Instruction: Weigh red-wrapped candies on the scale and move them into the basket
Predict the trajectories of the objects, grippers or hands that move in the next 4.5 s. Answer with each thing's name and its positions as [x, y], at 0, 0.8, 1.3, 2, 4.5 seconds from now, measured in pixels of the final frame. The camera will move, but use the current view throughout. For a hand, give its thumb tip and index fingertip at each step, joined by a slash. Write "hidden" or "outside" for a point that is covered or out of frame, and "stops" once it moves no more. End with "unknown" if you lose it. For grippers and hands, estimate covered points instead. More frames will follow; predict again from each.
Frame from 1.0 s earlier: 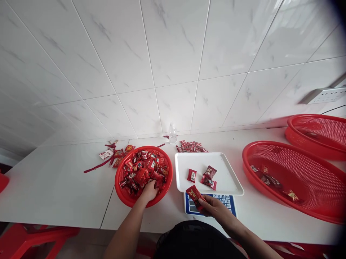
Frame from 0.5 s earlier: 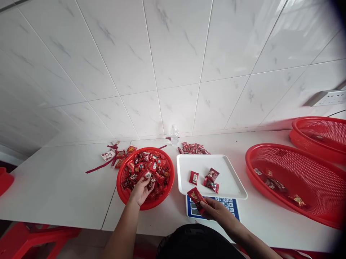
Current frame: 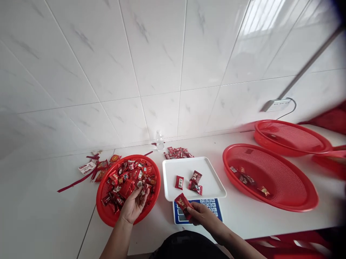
red candy with gold lettering: [183, 204] [189, 184] [186, 185] stops
red candy with white label: [180, 182] [180, 182] [180, 182] [182, 173] [183, 174]
left hand: [141, 189]/[144, 184] [149, 194]/[149, 190] [151, 193]/[150, 190] [152, 193]/[149, 191] [143, 203]/[140, 197]
right hand: [185, 205]/[186, 213] [197, 198]/[192, 188] [193, 190]/[191, 180] [180, 186]/[178, 176] [187, 209]/[186, 212]

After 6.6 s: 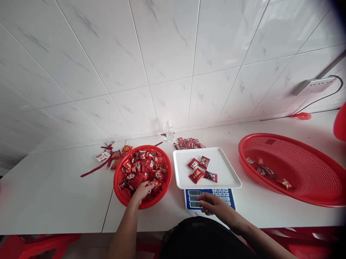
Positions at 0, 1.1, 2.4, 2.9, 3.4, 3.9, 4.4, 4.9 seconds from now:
red candy with gold circles: hidden [199, 192] [204, 187] [200, 198] [200, 205] [198, 203] [165, 182] hidden
left hand: [155, 182]/[154, 183] [198, 198]/[196, 197] [182, 187]/[181, 177] [196, 193]/[198, 194] [204, 200]/[202, 205] [197, 194]/[201, 201] [168, 180]/[167, 182] [154, 171]/[153, 163]
right hand: [198, 201]/[197, 202] [200, 192]/[200, 199] [211, 185]/[211, 193] [203, 192]/[207, 201] [200, 199]/[204, 210] [201, 200]/[201, 210] [201, 200]/[203, 208] [200, 203]/[200, 208]

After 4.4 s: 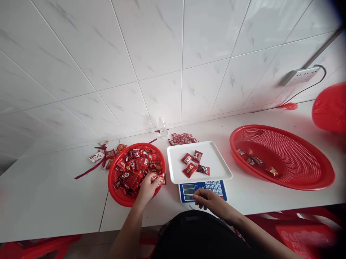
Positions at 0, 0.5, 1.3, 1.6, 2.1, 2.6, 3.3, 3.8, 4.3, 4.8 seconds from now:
red and black candy: [203, 170] [203, 170] [203, 170] [203, 170] [203, 170] hidden hidden hidden [209, 173] [220, 164]
red candy with white label: hidden hidden [162, 175] [185, 193] [189, 197] [200, 165] [195, 162] [195, 167] stops
left hand: [161, 177]/[160, 179] [148, 168]/[147, 161] [159, 176]/[160, 173] [181, 193]/[184, 183] [184, 192]/[185, 188] [160, 187]/[158, 176] [159, 186]/[158, 178] unknown
right hand: [192, 194]/[195, 202] [191, 197]/[192, 202] [189, 193]/[182, 191] [191, 189]/[184, 183] [188, 195]/[191, 198] [205, 169]/[202, 163] [197, 171]/[194, 162] [192, 165]/[191, 157] [208, 172]/[205, 163] [221, 162]/[217, 159]

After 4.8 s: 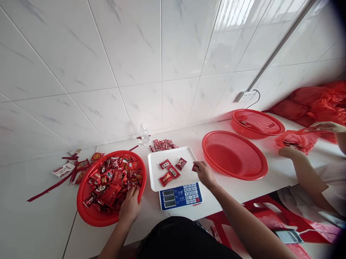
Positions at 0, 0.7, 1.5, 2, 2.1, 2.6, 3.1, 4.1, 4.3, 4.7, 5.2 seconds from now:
red candy with gold lettering: [166, 179] [166, 179] [166, 179] [166, 179] [166, 179] [166, 179] [166, 179] [169, 182] [178, 171] [182, 165] [186, 160]
red candy with white label: [165, 164] [165, 164] [165, 164] [165, 165] [167, 163] [202, 160] [237, 158] stops
red and black candy: [195, 168] [220, 162] stops
red candy with white label: [174, 172] [174, 172] [174, 172] [174, 172] [174, 172] [174, 172] [173, 172] [209, 151] stops
left hand: [139, 197]/[138, 188] [139, 197]/[138, 188] [139, 197]/[138, 189] [138, 199]/[138, 189] [138, 199]/[138, 188] [139, 198]/[139, 189] [139, 197]/[138, 189] [139, 198]/[139, 189] [139, 198]/[139, 189] [142, 192]/[138, 185] [135, 192]/[133, 184]
right hand: [197, 166]/[193, 163] [185, 168]/[176, 161] [198, 157]/[195, 151] [167, 167]/[163, 163] [170, 164]/[167, 161] [211, 153]/[213, 147] [177, 176]/[171, 170] [175, 181]/[168, 177] [180, 173]/[180, 172] [208, 158]/[207, 157] [193, 166]/[193, 158]

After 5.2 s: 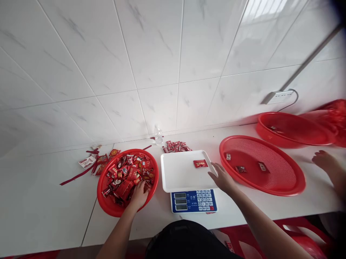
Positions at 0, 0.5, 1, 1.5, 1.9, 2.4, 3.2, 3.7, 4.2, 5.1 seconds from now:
bright red candy packet: hidden hidden hidden hidden [174, 192] [192, 176] [195, 171] stops
dark red candy with white emblem: hidden hidden hidden [140, 178] [170, 180] [166, 184] [193, 180] stops
red candy with gold pattern: hidden hidden hidden [133, 178] [160, 183] [157, 186] [172, 196] [182, 184] [182, 174] [182, 174]
left hand: [147, 189]/[146, 181] [147, 191]/[145, 181] [145, 190]/[144, 185] [139, 176]/[137, 174] [167, 185]/[167, 180] [164, 189]/[161, 184] [176, 197]/[174, 190] [173, 197]/[170, 192] [148, 192]/[145, 186] [145, 186]/[146, 187]
right hand: [209, 171]/[209, 162] [198, 170]/[195, 168] [236, 161]/[227, 161] [180, 190]/[175, 187] [176, 194]/[173, 195] [193, 179]/[190, 178] [195, 184]/[197, 172] [186, 183]/[186, 185] [188, 195]/[186, 192] [188, 197]/[186, 194]

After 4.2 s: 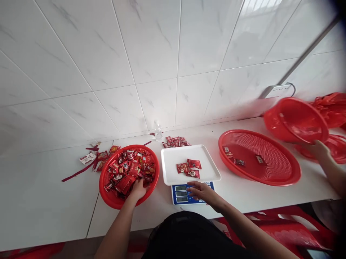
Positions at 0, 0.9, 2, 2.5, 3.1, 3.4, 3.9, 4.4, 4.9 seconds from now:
small dark red candy: hidden hidden [180, 181] [188, 167] [183, 155] stops
orange-red candy packet: hidden hidden [172, 194] [170, 194] [172, 186] [169, 185] [147, 180] hidden hidden
dark red candy with white emblem: hidden hidden hidden [167, 208] [173, 203] [172, 200] [175, 198] [173, 197] [171, 189]
left hand: [148, 186]/[146, 181] [146, 180]/[146, 182] [176, 188]/[177, 188] [172, 191]/[172, 193] [174, 185]/[174, 188] [170, 184]/[171, 187] [147, 178]/[149, 177] [175, 191]/[177, 191] [173, 187]/[174, 185]
right hand: [188, 187]/[186, 185] [188, 188]/[186, 186] [183, 180]/[181, 185] [190, 169]/[189, 169] [176, 206]/[168, 195] [173, 205]/[167, 194] [172, 193]/[168, 192] [172, 192]/[169, 186] [175, 192]/[175, 197]

